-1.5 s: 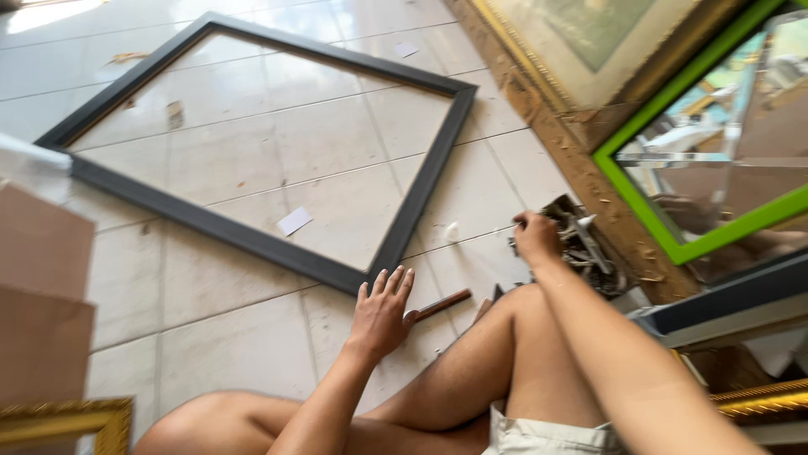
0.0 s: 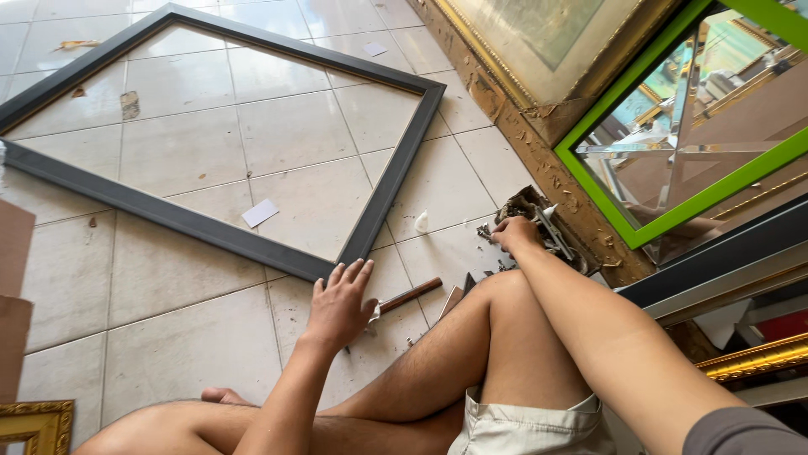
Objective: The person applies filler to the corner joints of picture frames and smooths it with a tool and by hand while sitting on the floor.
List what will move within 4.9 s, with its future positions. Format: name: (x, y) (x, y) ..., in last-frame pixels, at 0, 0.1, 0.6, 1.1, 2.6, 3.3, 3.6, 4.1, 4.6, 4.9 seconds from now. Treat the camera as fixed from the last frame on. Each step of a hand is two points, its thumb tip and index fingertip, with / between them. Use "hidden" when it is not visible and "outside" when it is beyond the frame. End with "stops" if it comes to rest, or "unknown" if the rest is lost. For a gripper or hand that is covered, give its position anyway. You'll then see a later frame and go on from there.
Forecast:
small metal corner fastener: hidden hidden hidden (483, 235) (341, 237) (337, 245) (337, 249) (338, 266) (337, 267) (338, 273)
left hand: (372, 304)/(371, 262) (377, 307)/(375, 266) (368, 310)/(363, 271) (364, 309)/(360, 270) (350, 316)/(318, 276) (369, 337)/(345, 293) stops
right hand: (493, 237)/(491, 233) (495, 235)/(492, 230) (489, 239)/(484, 233) (488, 232)/(496, 233) (346, 237)/(339, 227) (342, 246)/(330, 237) (340, 248)/(336, 241) (342, 266)/(339, 262) (339, 270)/(337, 265) (356, 258)/(354, 253)

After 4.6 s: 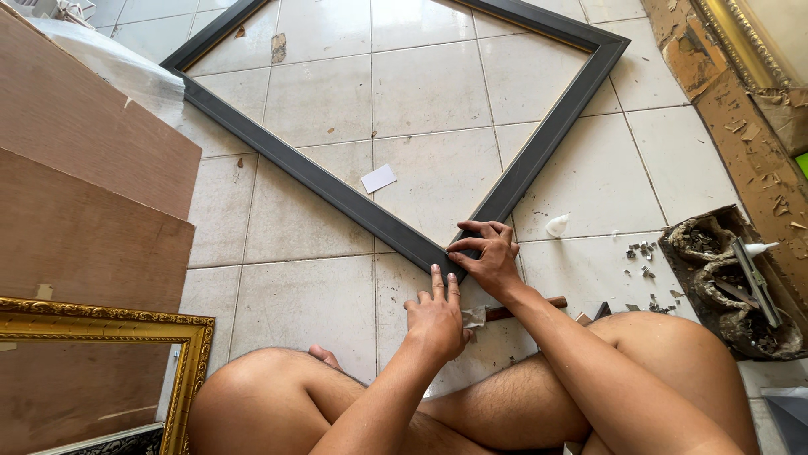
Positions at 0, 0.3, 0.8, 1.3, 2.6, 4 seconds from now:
small hammer with wooden handle: (499, 312) (499, 312) (484, 330) (471, 308) (482, 252) (472, 267)
left hand: (470, 334)/(450, 279) (468, 331)/(450, 278) (412, 270)/(403, 265) (388, 255)/(397, 263) (453, 320)/(455, 279) (451, 318)/(454, 278)
right hand: (449, 253)/(449, 248) (471, 247)/(470, 240) (478, 335)/(466, 304) (458, 336)/(443, 308) (479, 269)/(470, 233) (478, 279)/(459, 250)

